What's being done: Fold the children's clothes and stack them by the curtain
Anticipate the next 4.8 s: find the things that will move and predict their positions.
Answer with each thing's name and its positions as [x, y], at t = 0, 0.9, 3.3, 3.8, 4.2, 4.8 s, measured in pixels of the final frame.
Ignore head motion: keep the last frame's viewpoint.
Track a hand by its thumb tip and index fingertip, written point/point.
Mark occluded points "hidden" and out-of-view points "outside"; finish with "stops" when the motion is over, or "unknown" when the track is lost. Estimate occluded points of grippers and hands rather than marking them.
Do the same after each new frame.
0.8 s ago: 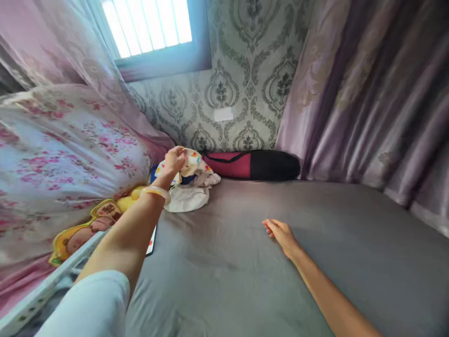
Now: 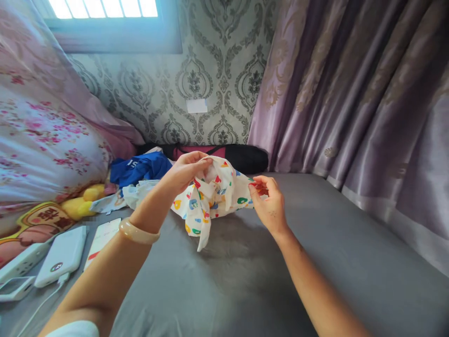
white child's shirt with colorful letters: [213, 192] [215, 206] [231, 183] [244, 157] [241, 166] [239, 152]
left hand: [216, 161]/[212, 162] [201, 202]/[185, 199] unknown
right hand: [251, 187]/[252, 181] [235, 186]/[232, 188] [292, 136]/[285, 140] [274, 153]/[273, 154] [277, 135]/[273, 136] [305, 100]/[300, 103]

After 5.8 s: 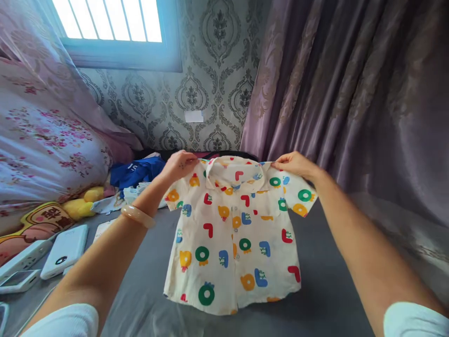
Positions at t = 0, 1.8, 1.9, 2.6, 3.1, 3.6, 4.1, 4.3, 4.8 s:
white child's shirt with colorful letters: [234, 234] [230, 251] [231, 250] [229, 250] [229, 248] [229, 245] [226, 242] [228, 242] [225, 245]
left hand: [197, 162]/[197, 164] [186, 201]/[184, 201] [191, 195]/[188, 196] [217, 193]/[215, 193] [219, 195]/[216, 195] [188, 245]/[180, 258] [190, 255]/[180, 266] [185, 255]/[175, 261] [238, 257]/[240, 253]
right hand: [270, 167]/[275, 170] [275, 207]/[278, 209] [274, 201]/[275, 201] [239, 193]/[239, 194] [237, 194]/[242, 190] [272, 243]/[277, 252] [276, 250]/[282, 255] [278, 249]/[282, 252] [277, 256]/[281, 258]

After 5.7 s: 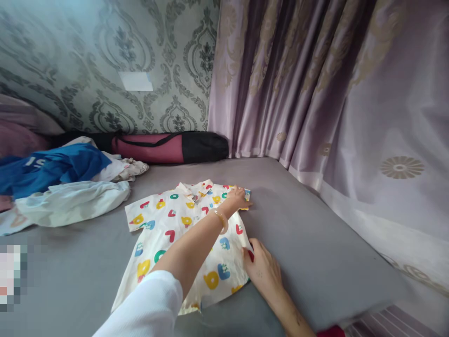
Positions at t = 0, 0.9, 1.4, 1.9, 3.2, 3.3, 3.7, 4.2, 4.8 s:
left hand: [253, 205]/[244, 194] [227, 187]/[225, 176] [209, 181]/[210, 184] unknown
right hand: [247, 249]/[247, 248] [248, 249]/[246, 244] [247, 266]/[233, 247] [244, 271]/[230, 266] [245, 273]/[233, 269] [244, 273]/[233, 273] [248, 280]/[232, 281] [239, 247]/[227, 243] [215, 204]/[211, 199]

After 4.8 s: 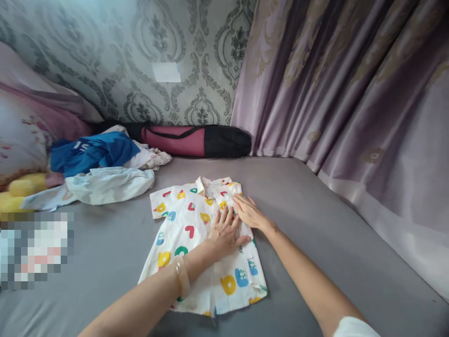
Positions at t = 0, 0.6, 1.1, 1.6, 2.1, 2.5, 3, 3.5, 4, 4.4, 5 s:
left hand: [250, 238]/[241, 214] [250, 238]/[241, 214] [271, 312]/[263, 266] outside/[263, 291] [172, 253]/[176, 245] [154, 254]/[152, 255] [150, 267]/[148, 269] [148, 268]/[144, 279] [149, 267]/[139, 288] [151, 265]/[140, 287] [202, 190]/[211, 184]
right hand: [235, 204]/[231, 197] [233, 193]/[232, 183] [218, 200]/[219, 190] [221, 194]/[222, 184] [241, 250]/[241, 225] [227, 260]/[221, 243] [161, 220]/[159, 217] [138, 214]/[147, 213] [140, 204]/[152, 201] [192, 188]/[200, 182] [222, 188]/[215, 190]

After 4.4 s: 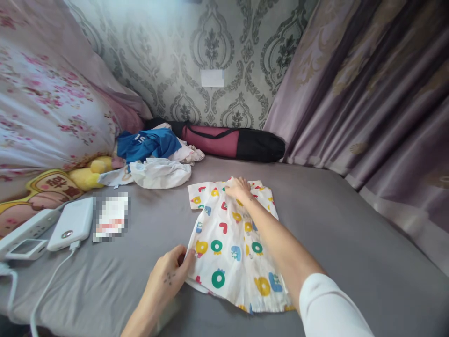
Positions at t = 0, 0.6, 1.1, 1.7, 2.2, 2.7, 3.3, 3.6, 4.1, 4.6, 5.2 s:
left hand: [193, 250]/[183, 267] [237, 190]/[245, 185] [241, 184]/[244, 187] [239, 187]/[244, 188] [241, 190]/[245, 192] unknown
right hand: [226, 187]/[232, 182] [254, 191]/[246, 191] [258, 189]/[251, 189] [251, 191]/[246, 188] [255, 196]/[253, 197] [264, 191]/[264, 191] [253, 191]/[247, 187] [252, 192]/[248, 191] [248, 198]/[248, 193] [258, 221]/[260, 207] [268, 250]/[267, 232]

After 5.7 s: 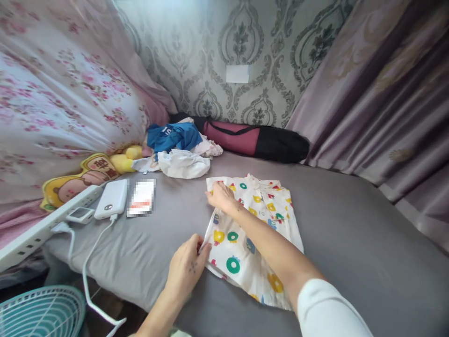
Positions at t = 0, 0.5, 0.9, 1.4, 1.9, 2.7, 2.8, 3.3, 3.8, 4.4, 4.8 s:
white child's shirt with colorful letters: [249, 234] [250, 234] [250, 234] [265, 240] stops
left hand: [206, 245]/[202, 253] [208, 244]/[201, 254] [204, 243]/[197, 259] [226, 255]/[225, 256] [229, 265]/[239, 265] [234, 263]/[243, 262] [239, 265]/[246, 262] [245, 269]/[255, 271] [245, 266]/[248, 242] [254, 301]/[258, 260] [256, 283]/[262, 252]
right hand: [208, 192]/[213, 189] [210, 187]/[211, 183] [228, 172]/[226, 173] [259, 182]/[258, 179] [267, 194]/[266, 197] unknown

